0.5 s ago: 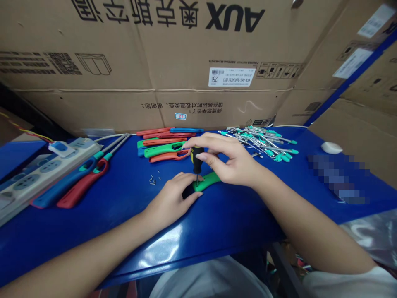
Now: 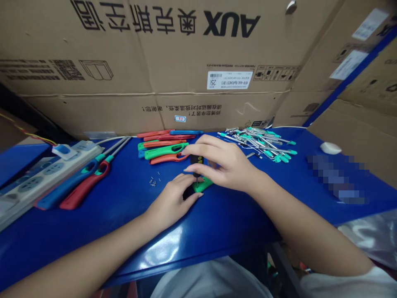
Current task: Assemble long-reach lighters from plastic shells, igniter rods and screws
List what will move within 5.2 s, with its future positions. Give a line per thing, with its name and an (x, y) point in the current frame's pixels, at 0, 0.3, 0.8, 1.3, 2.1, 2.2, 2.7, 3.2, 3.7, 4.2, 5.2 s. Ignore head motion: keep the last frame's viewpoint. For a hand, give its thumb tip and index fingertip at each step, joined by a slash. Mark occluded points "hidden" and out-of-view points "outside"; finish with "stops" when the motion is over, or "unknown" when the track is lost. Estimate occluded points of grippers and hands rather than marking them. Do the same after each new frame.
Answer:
green long-reach lighter: (205, 184) (207, 182) (204, 186) (207, 183) (207, 184) (207, 184) (203, 189) (189, 197) (91, 167) (99, 170) (107, 169)
black and yellow screwdriver: (197, 163) (196, 164) (196, 166) (196, 164) (195, 165) (195, 165) (223, 128) (239, 144) (235, 154) (236, 155) (236, 151)
left hand: (201, 192)/(204, 185) (201, 193)/(204, 184) (202, 192)/(205, 185) (202, 193)/(204, 186) (202, 192)/(204, 187) (202, 192)/(204, 188) (182, 207)/(194, 180) (174, 206)/(187, 195) (82, 180)/(94, 168) (102, 179)/(94, 166) (115, 172)/(107, 160)
right hand: (189, 168)/(181, 156) (195, 162)/(179, 156) (185, 171)/(180, 157) (198, 157)/(179, 144) (199, 157)/(180, 154) (197, 159)/(183, 154) (222, 127)/(225, 122) (240, 149)/(233, 144) (234, 161)/(233, 160) (233, 161)/(233, 160) (238, 157)/(232, 156)

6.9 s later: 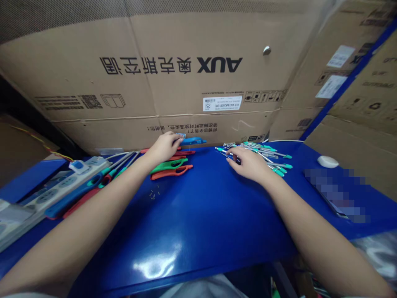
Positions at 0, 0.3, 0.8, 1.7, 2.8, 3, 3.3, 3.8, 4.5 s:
blue plastic shell half: (189, 141) (201, 182) (198, 188) (203, 186) (190, 182) stops
blue plastic shell half: (189, 142) (201, 186) (198, 191) (208, 205) (200, 198) (196, 196) (191, 196) (193, 195) (194, 197)
metal igniter rod with teal tip and wires: hidden hidden hidden hidden (255, 154) (230, 158) (219, 172) (216, 184) (217, 193)
left hand: (181, 139)/(184, 140) (194, 185)/(199, 178) (189, 197)/(192, 181) (197, 206)/(199, 197) (187, 205)/(187, 199) (184, 205)/(182, 198) (180, 204)/(178, 194) (190, 193)/(195, 188) (188, 196)/(194, 191)
right hand: (229, 159)/(226, 156) (218, 193)/(215, 185) (214, 194)/(217, 190) (224, 176)/(229, 180) (245, 154)/(250, 153) (231, 163)/(235, 162) (221, 175)/(223, 176) (217, 186)/(218, 185) (219, 194)/(221, 195)

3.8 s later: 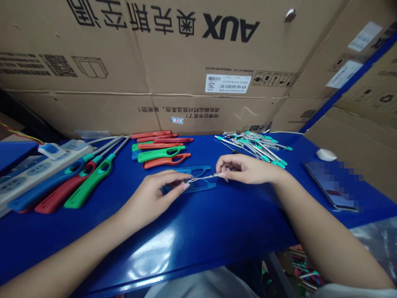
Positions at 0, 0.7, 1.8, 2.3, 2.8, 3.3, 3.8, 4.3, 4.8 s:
metal igniter rod with teal tip and wires: (218, 175) (218, 185) (218, 185) (218, 184) (206, 187) stops
left hand: (189, 185)/(194, 179) (186, 187)/(193, 182) (189, 188)/(192, 187) (188, 187)/(192, 187) (188, 188)/(192, 189) (189, 186)/(192, 185) (189, 184)/(194, 186) (187, 197)/(190, 183) (186, 196)/(196, 185)
right hand: (219, 177)/(219, 176) (220, 186)/(221, 186) (223, 184)/(225, 191) (215, 189)/(207, 183) (205, 183)/(206, 185) (208, 182)/(211, 184) (207, 183)/(209, 185) (208, 192)/(209, 192) (206, 192)/(207, 187)

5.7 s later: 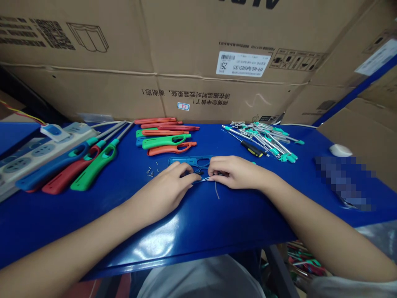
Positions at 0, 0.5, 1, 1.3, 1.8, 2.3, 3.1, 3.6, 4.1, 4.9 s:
metal igniter rod with teal tip and wires: (208, 179) (209, 178) (209, 178) (208, 179) (208, 178) (208, 179) (210, 179) (213, 177) (211, 178) (217, 172)
left hand: (192, 184)/(202, 181) (190, 184)/(205, 181) (189, 186)/(201, 181) (190, 185)/(200, 181) (190, 185)/(199, 181) (189, 183)/(205, 180) (191, 183)/(203, 179) (191, 184)/(202, 172) (193, 183)/(199, 170) (196, 183)/(202, 172)
right hand: (211, 179)/(213, 180) (209, 179)/(211, 177) (213, 180)/(209, 178) (214, 180)/(209, 179) (215, 176)/(213, 180) (213, 178)/(209, 181) (217, 181)/(211, 181) (216, 181)/(207, 181) (210, 173)/(207, 175) (206, 171)/(207, 175)

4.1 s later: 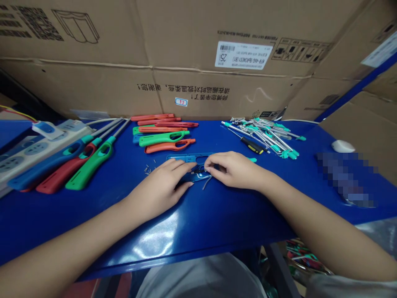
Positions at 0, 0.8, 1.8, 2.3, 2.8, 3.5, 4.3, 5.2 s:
metal igniter rod with teal tip and wires: (210, 175) (216, 170) (230, 173) stops
small teal plastic trigger: hidden hidden hidden hidden hidden (276, 156) (227, 156) (225, 163)
left hand: (191, 181)/(198, 168) (195, 181)/(201, 169) (192, 181)/(197, 175) (190, 181)/(196, 173) (197, 182)/(198, 178) (199, 184)/(198, 184) (197, 183)/(196, 182) (197, 182)/(199, 181)
right hand: (209, 171)/(206, 173) (205, 169)/(206, 172) (278, 146)/(270, 142) (289, 154)/(284, 152) (282, 152)/(280, 151) (275, 161)/(280, 159) (225, 153)/(225, 159) (236, 162)/(234, 162)

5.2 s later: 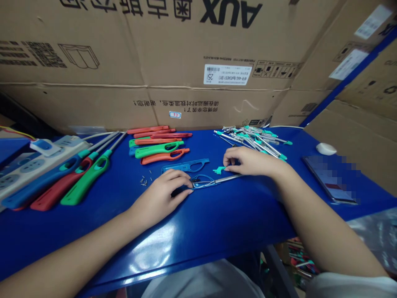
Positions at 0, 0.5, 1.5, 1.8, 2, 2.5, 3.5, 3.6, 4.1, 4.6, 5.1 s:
small teal plastic trigger: (219, 170) (214, 171) (213, 178) hidden hidden hidden hidden hidden hidden hidden hidden
left hand: (192, 190)/(194, 189) (191, 190)/(203, 183) (191, 191)/(200, 186) (191, 191)/(200, 187) (191, 191)/(201, 187) (191, 191)/(201, 187) (190, 192)/(205, 185) stops
right hand: (229, 169)/(227, 169) (216, 169)/(217, 170) (215, 188)/(210, 186) (215, 186)/(213, 183) (215, 186)/(212, 183) (214, 187)/(212, 184) (216, 180)/(213, 184) (216, 181)/(213, 184) (217, 181)/(215, 187) (215, 187)/(214, 184) (213, 187)/(215, 185)

